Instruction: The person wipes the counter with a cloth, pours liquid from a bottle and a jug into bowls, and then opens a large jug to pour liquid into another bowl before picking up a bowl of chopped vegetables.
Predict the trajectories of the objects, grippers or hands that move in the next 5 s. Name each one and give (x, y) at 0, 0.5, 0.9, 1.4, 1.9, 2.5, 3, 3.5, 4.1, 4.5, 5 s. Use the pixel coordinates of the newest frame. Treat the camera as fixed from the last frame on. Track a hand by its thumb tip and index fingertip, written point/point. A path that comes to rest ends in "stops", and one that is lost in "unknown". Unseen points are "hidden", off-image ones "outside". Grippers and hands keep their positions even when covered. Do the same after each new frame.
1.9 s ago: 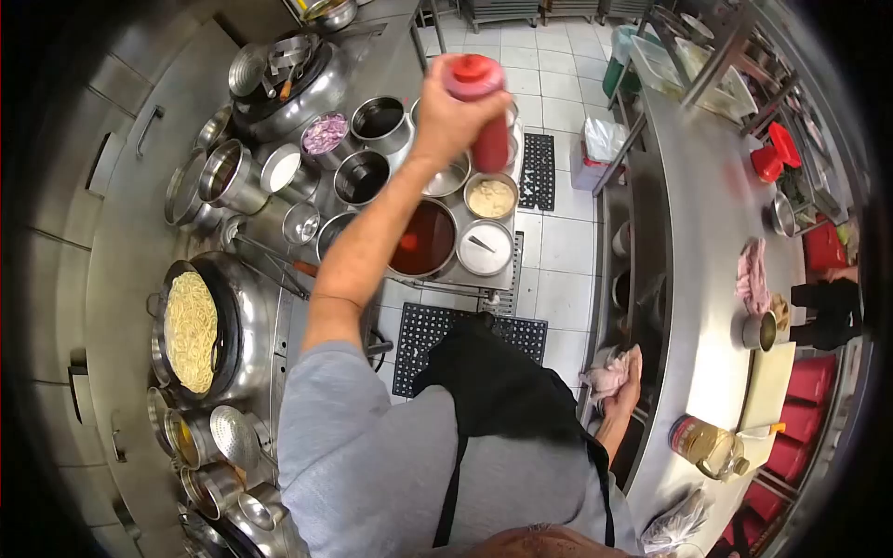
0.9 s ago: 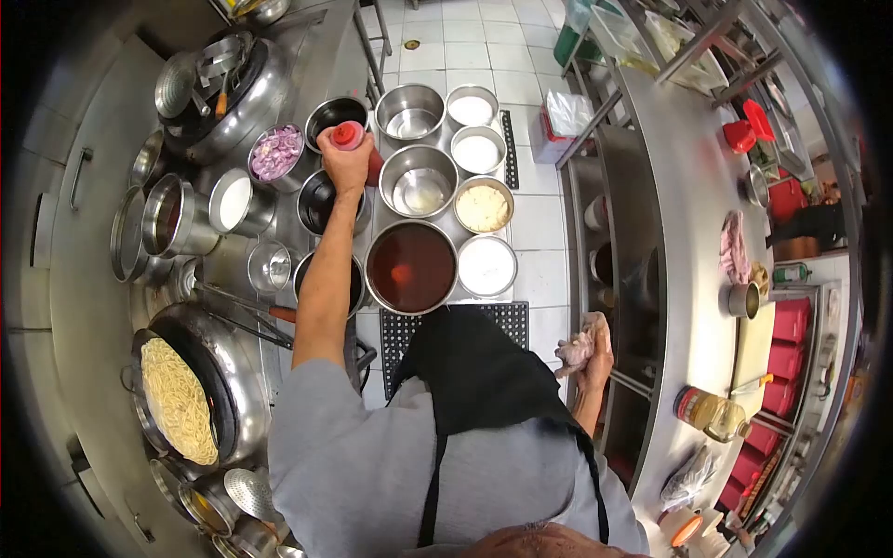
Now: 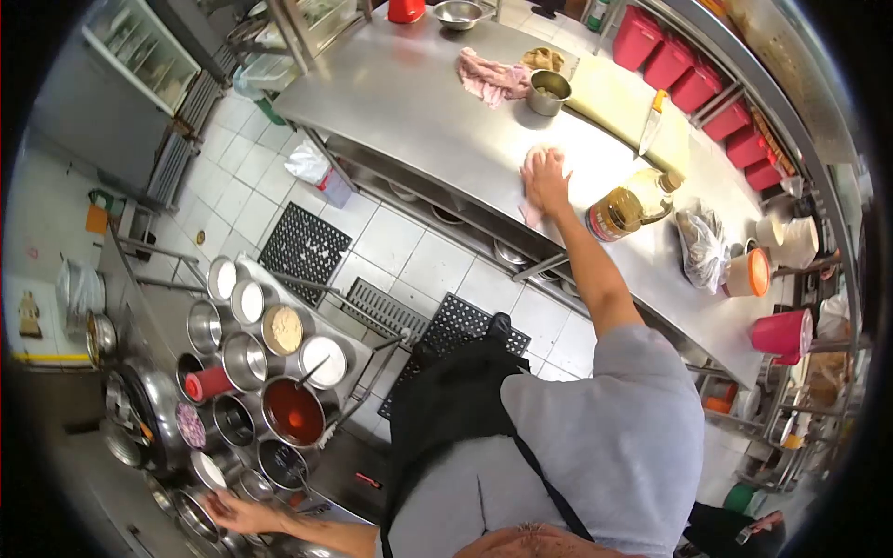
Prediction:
pale pink wiping cloth: (537, 188) (484, 195) (652, 286) (656, 264) (630, 267) outside outside (647, 193) (588, 236) (557, 296) (594, 341)
clear bottle of yellow oil: (631, 206) (631, 206) (631, 206) (627, 187) outside outside outside outside outside stops
left hand: (215, 493)/(202, 498) (441, 290)/(437, 276) (614, 246)/(595, 182) (639, 231)/(609, 181) unknown
right hand: (524, 172)/(536, 153) (500, 221)/(490, 208) (668, 275)/(665, 265) (653, 273)/(660, 262) (630, 254)/(627, 248) outside outside (657, 183)/(654, 171) (556, 248)/(562, 233) (557, 294)/(555, 284) (620, 340)/(613, 330)

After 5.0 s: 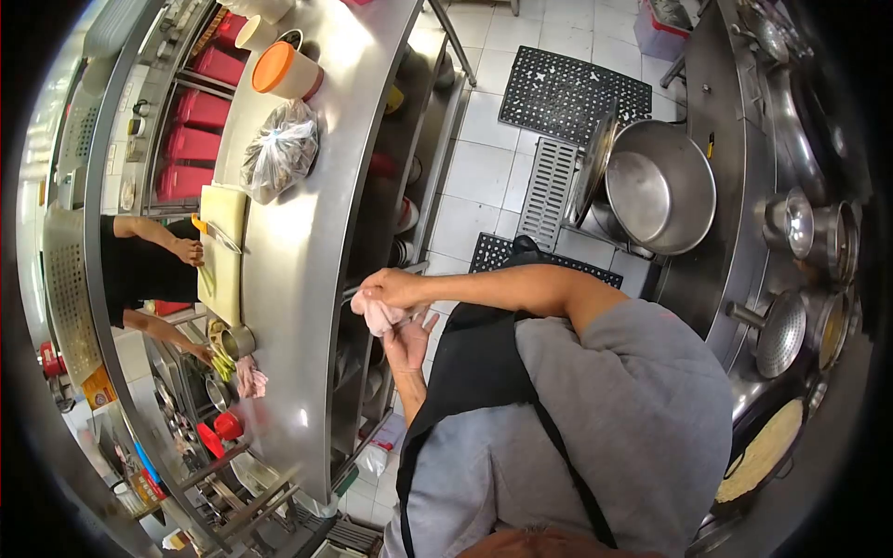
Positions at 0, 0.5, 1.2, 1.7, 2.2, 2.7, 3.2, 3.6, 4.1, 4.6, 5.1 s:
pale pink wiping cloth: (381, 311) (288, 324) (287, 279) (331, 265) (485, 247) (492, 236) (449, 192) (471, 262) (481, 241) (482, 160) (515, 149)
red flask with black lid: (380, 165) (380, 165) (380, 165) (380, 165) (380, 165) (368, 162) (408, 192) (423, 230) (359, 202) hidden hidden
left hand: (390, 325)/(400, 300) (282, 335)/(271, 322) (304, 271)/(294, 261) (323, 267)/(322, 261) (391, 209)/(394, 214) (377, 140)/(347, 144) (424, 183)/(409, 180) (441, 227)/(414, 219) (383, 219)/(342, 188) unknown
right hand: (365, 293)/(362, 297) (406, 260)/(403, 255) (487, 234)/(490, 230) (418, 251)/(418, 252) (478, 245)/(482, 233) (491, 226)/(488, 230) (457, 169)/(437, 182) (468, 229)/(453, 249) (484, 211)/(467, 230) (481, 129)/(464, 148) (517, 123)/(502, 135)

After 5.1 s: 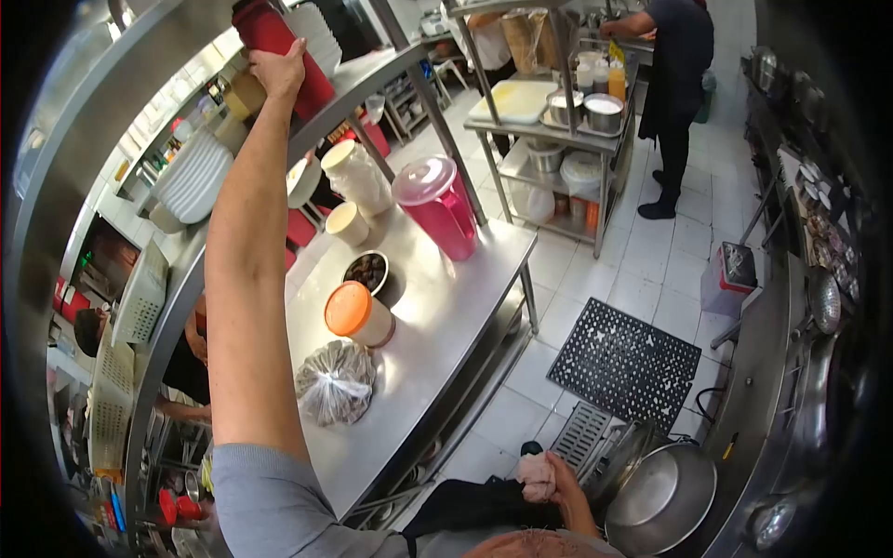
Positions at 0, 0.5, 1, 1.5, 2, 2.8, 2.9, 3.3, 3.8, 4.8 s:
pale pink wiping cloth: (537, 477) (531, 464) (431, 498) (369, 459) (447, 389) (375, 456) (366, 464) (396, 472) (307, 480) (315, 453)
large sauce jug with yellow label: hidden hidden hidden (439, 346) (439, 346) hidden hidden hidden hidden (471, 471)
left hand: (306, 38)/(250, 50) (371, 204)/(322, 163) (436, 494)/(438, 490) (391, 459)/(378, 459) (464, 400)/(463, 395) unknown
right hand: (549, 454)/(532, 460) (537, 445)/(528, 448) (447, 491)/(438, 494) (515, 507)/(526, 500) (511, 498)/(520, 493) unknown

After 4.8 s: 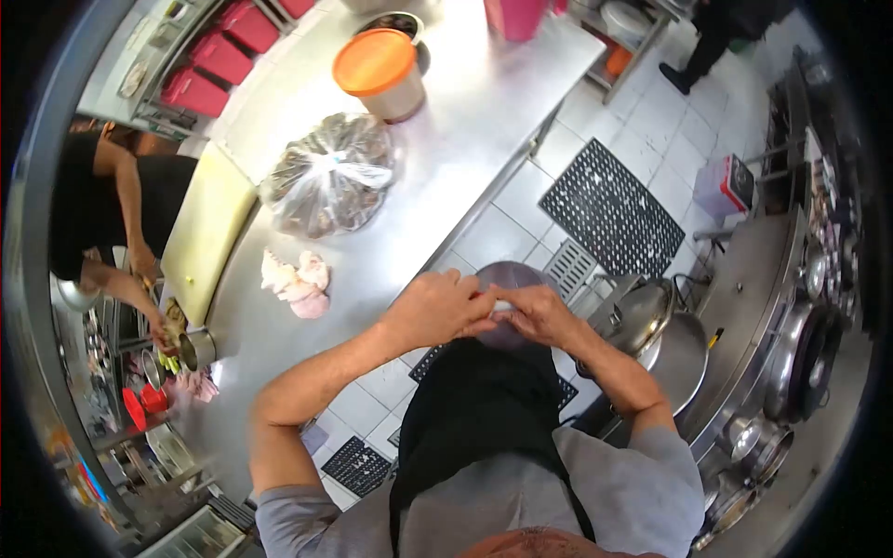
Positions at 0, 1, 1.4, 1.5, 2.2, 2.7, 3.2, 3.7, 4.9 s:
large sauce jug with yellow label: (513, 297) (398, 413) (378, 473) (379, 487) outside outside outside outside outside
small red jug cap: hidden (350, 506) outside outside outside (513, 548) (537, 517) (551, 492) (555, 489)
left hand: (487, 323)/(482, 297) (364, 516)/(345, 502) outside outside outside (507, 547)/(509, 547) (533, 515)/(536, 516) (547, 491)/(551, 492) (549, 489)/(548, 489)
right hand: (498, 316)/(491, 289) (374, 481)/(349, 473) (357, 538)/(341, 538) (359, 552)/(344, 554) outside outside outside outside outside

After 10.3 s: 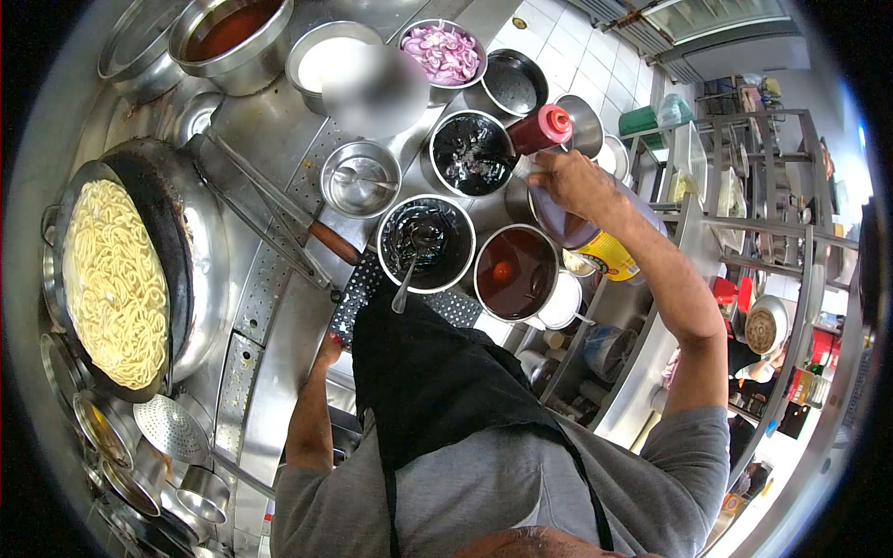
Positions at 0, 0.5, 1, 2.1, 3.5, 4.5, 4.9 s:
large sauce jug with yellow label: (590, 218) (591, 218) (605, 213) (512, 531) outside outside outside
small red jug cap: (336, 339) (335, 337) (333, 337) (450, 500) (424, 553) hidden hidden
left hand: (345, 340)/(341, 334) (348, 344)/(337, 336) (343, 340)/(336, 336) (452, 495)/(452, 499) (417, 551)/(421, 552) outside outside
right hand: (537, 177)/(541, 166) (540, 174)/(545, 161) (616, 151)/(624, 131) outside outside outside outside

